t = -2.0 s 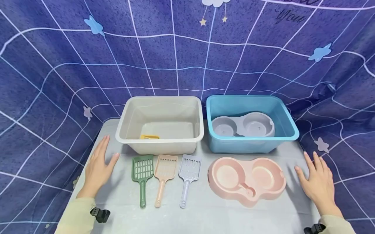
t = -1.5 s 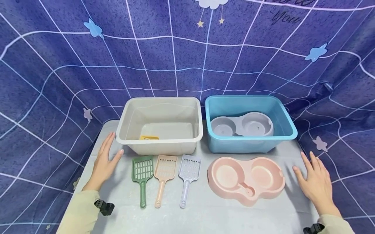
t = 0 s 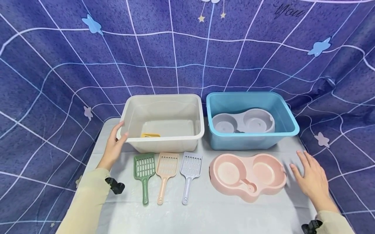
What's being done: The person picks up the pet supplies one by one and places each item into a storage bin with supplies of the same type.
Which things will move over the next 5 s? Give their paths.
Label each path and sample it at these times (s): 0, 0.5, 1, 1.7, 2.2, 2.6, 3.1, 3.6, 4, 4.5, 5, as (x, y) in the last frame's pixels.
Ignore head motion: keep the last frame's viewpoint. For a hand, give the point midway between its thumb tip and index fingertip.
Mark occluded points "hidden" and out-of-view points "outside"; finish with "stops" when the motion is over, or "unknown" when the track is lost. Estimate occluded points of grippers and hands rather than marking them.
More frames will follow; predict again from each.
right hand: (291, 157) (286, 159) (275, 162) (255, 166) (238, 168) (227, 168) (215, 170) (201, 175) (195, 180) (191, 183) (188, 184)

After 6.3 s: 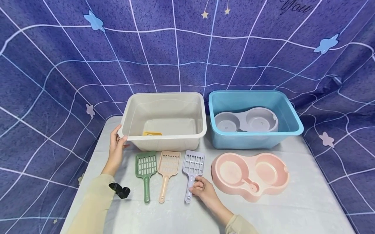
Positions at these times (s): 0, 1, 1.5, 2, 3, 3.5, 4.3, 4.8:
lavender litter scoop: (193, 170) (191, 171) (192, 168) (193, 158) (191, 136) (191, 127) (193, 111) (191, 106)
right hand: (188, 183) (189, 188) (191, 186) (193, 175) (191, 152) (191, 141) (191, 122) (189, 116)

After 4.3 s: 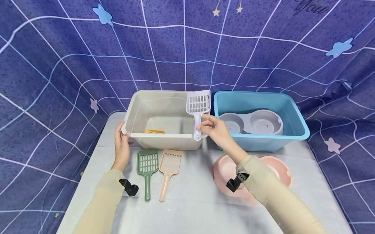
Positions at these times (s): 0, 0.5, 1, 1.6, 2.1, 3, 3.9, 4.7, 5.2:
lavender litter scoop: (198, 110) (196, 105) (195, 103) (191, 105) (191, 105) (184, 126) stops
right hand: (195, 121) (194, 116) (192, 113) (188, 114) (188, 114) (190, 112) (185, 130) (178, 146) (174, 156)

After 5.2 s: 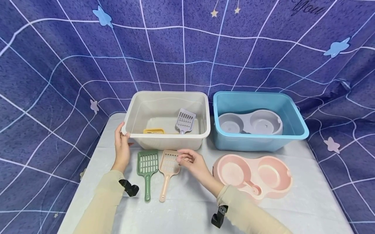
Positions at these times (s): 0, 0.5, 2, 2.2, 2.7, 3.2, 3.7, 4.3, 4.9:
right hand: (174, 156) (171, 166) (165, 184) (164, 182) (162, 182) (163, 183) (164, 185) (166, 186) (167, 189)

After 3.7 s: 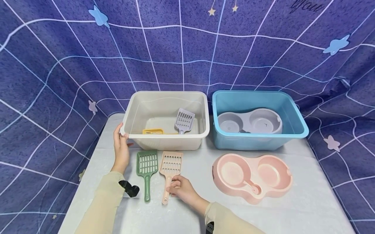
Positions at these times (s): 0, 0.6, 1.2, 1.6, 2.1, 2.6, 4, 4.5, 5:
peach litter scoop: (170, 171) (170, 172) (170, 174) (170, 174) (172, 171) (172, 168) (168, 145) (168, 136) (167, 130)
right hand: (164, 185) (166, 186) (167, 189) (167, 191) (169, 190) (170, 187) (166, 163) (164, 154) (162, 147)

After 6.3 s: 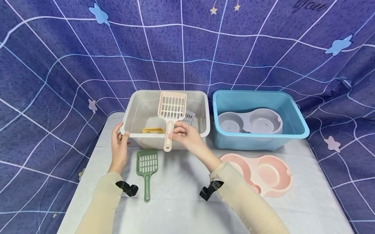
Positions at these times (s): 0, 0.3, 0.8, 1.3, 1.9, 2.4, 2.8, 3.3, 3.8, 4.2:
peach litter scoop: (172, 114) (172, 111) (174, 105) (173, 107) (168, 126) stops
right hand: (167, 131) (168, 125) (169, 117) (168, 116) (170, 117) (170, 113) (171, 114) (165, 128) (160, 145) (158, 155)

